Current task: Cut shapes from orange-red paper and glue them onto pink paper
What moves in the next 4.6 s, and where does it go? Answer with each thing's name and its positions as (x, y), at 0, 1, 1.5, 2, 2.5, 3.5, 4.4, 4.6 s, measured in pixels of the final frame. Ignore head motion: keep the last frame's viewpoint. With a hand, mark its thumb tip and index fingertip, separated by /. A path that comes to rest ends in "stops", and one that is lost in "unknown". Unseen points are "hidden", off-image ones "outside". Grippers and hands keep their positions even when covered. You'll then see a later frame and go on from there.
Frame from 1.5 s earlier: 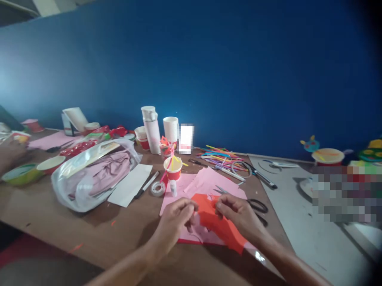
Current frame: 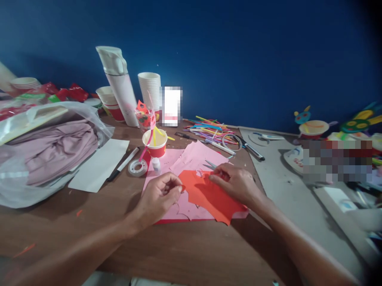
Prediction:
orange-red paper sheet: (212, 195) (217, 189) stops
orange paper scrap with holes: (202, 176) (198, 152) (200, 150) stops
left hand: (181, 189)/(181, 189) (190, 242)/(196, 244) (191, 251)/(196, 252) (188, 236)/(191, 241) (190, 209)/(195, 215) (199, 188)/(199, 191) (208, 210)/(203, 194) (208, 211)/(202, 193)
right hand: (211, 176)/(215, 177) (205, 153)/(203, 149) (163, 185)/(164, 182) (160, 185)/(163, 183) (201, 182)/(197, 186) (212, 187)/(211, 188) (212, 190)/(214, 193) (211, 190)/(214, 193)

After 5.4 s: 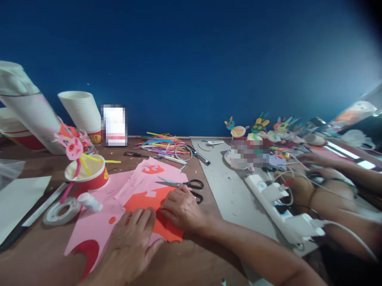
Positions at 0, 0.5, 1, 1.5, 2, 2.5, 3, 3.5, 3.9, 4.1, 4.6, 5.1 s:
left hand: (157, 232)/(155, 215) (156, 231)/(155, 216) (158, 229)/(156, 217) (159, 228)/(157, 219) (158, 228)/(157, 218) (158, 230)/(155, 218) (154, 232)/(156, 223) (155, 231)/(154, 228) (156, 233)/(155, 226) (159, 237)/(156, 217) (158, 236)/(154, 223) (157, 236)/(155, 222)
right hand: (161, 210)/(164, 210) (173, 186)/(173, 183) (178, 180)/(178, 179) (177, 170)/(178, 170) (183, 163)/(179, 156) (183, 161)/(178, 156) (182, 160)/(179, 157) (181, 161)/(180, 158) (182, 164)/(181, 161) (184, 166)/(184, 165) (186, 166)/(185, 165) (188, 163)/(187, 164)

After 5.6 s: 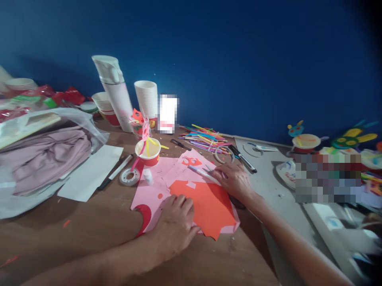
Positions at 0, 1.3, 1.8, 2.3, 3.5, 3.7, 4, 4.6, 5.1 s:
white marker with black end: (117, 171) (117, 171) (123, 168) (220, 185) (224, 195) (227, 193) (231, 189) (219, 194) (220, 199)
black marker cap: (104, 184) hidden hidden (214, 167) (203, 213) (198, 266) (192, 242) (189, 222) (192, 226)
right hand: (215, 172)/(216, 171) (88, 200)/(97, 203) (96, 184)/(95, 187) (221, 178)/(212, 170) (216, 197)/(216, 208) unknown

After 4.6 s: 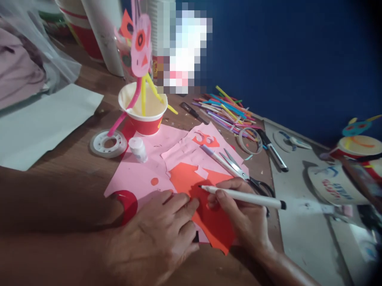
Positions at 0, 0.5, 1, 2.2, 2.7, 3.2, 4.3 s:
white marker with black end: (244, 197) (244, 204) (243, 206) stops
left hand: (200, 246)/(192, 228) (193, 249)/(190, 234) (189, 245)/(189, 236) (195, 247)/(192, 232) (195, 244)/(192, 232) (193, 245)/(190, 235) (194, 240)/(192, 231)
right hand: (218, 191)/(219, 190) (214, 198)/(217, 196) (213, 198)/(216, 196) (213, 200)/(216, 198) (210, 202)/(212, 201) (212, 202)/(215, 201) (211, 201)/(215, 201)

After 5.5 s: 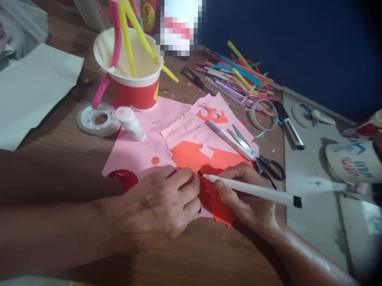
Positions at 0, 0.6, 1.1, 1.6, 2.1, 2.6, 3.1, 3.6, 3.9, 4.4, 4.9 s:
white marker with black end: (252, 189) (258, 183) (257, 186) (257, 186) (256, 186) (257, 184) (255, 186) (256, 187) (259, 183) (261, 182) (260, 185)
right hand: (216, 183)/(222, 184) (223, 177)/(229, 177) (221, 178)/(227, 181) (221, 178)/(226, 180) (220, 179)/(225, 181) (221, 178)/(226, 179) (219, 177)/(223, 178) (219, 180)/(225, 183) (223, 178)/(229, 179) (226, 175)/(232, 177) (223, 179)/(228, 180)

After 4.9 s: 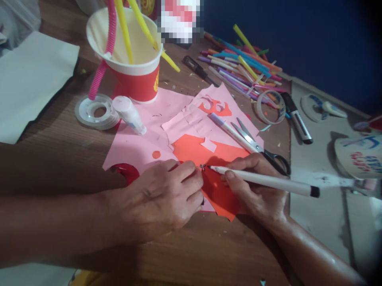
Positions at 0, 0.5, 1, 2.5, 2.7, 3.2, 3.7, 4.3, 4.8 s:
white marker with black end: (265, 180) (264, 180) (264, 181) (287, 164) (295, 164) (292, 160) (299, 169) (285, 166) (288, 168)
black marker cap: (202, 202) (202, 202) (202, 202) (199, 200) (197, 199) (199, 217) (200, 225) (202, 222) (207, 217)
left hand: (189, 202)/(190, 200) (190, 201)/(189, 200) (191, 201)/(190, 200) (190, 201)/(187, 199) (194, 203)/(188, 199) (198, 222)/(193, 208) (205, 237)/(194, 219) (207, 231)/(201, 211) (210, 227)/(199, 209)
right hand: (225, 173)/(231, 174) (224, 173)/(231, 174) (225, 175)/(231, 177) (255, 151)/(256, 148) (263, 149)/(261, 145) (263, 149)/(260, 144) (274, 153)/(259, 148) (273, 154)/(250, 152) (271, 153)/(248, 152)

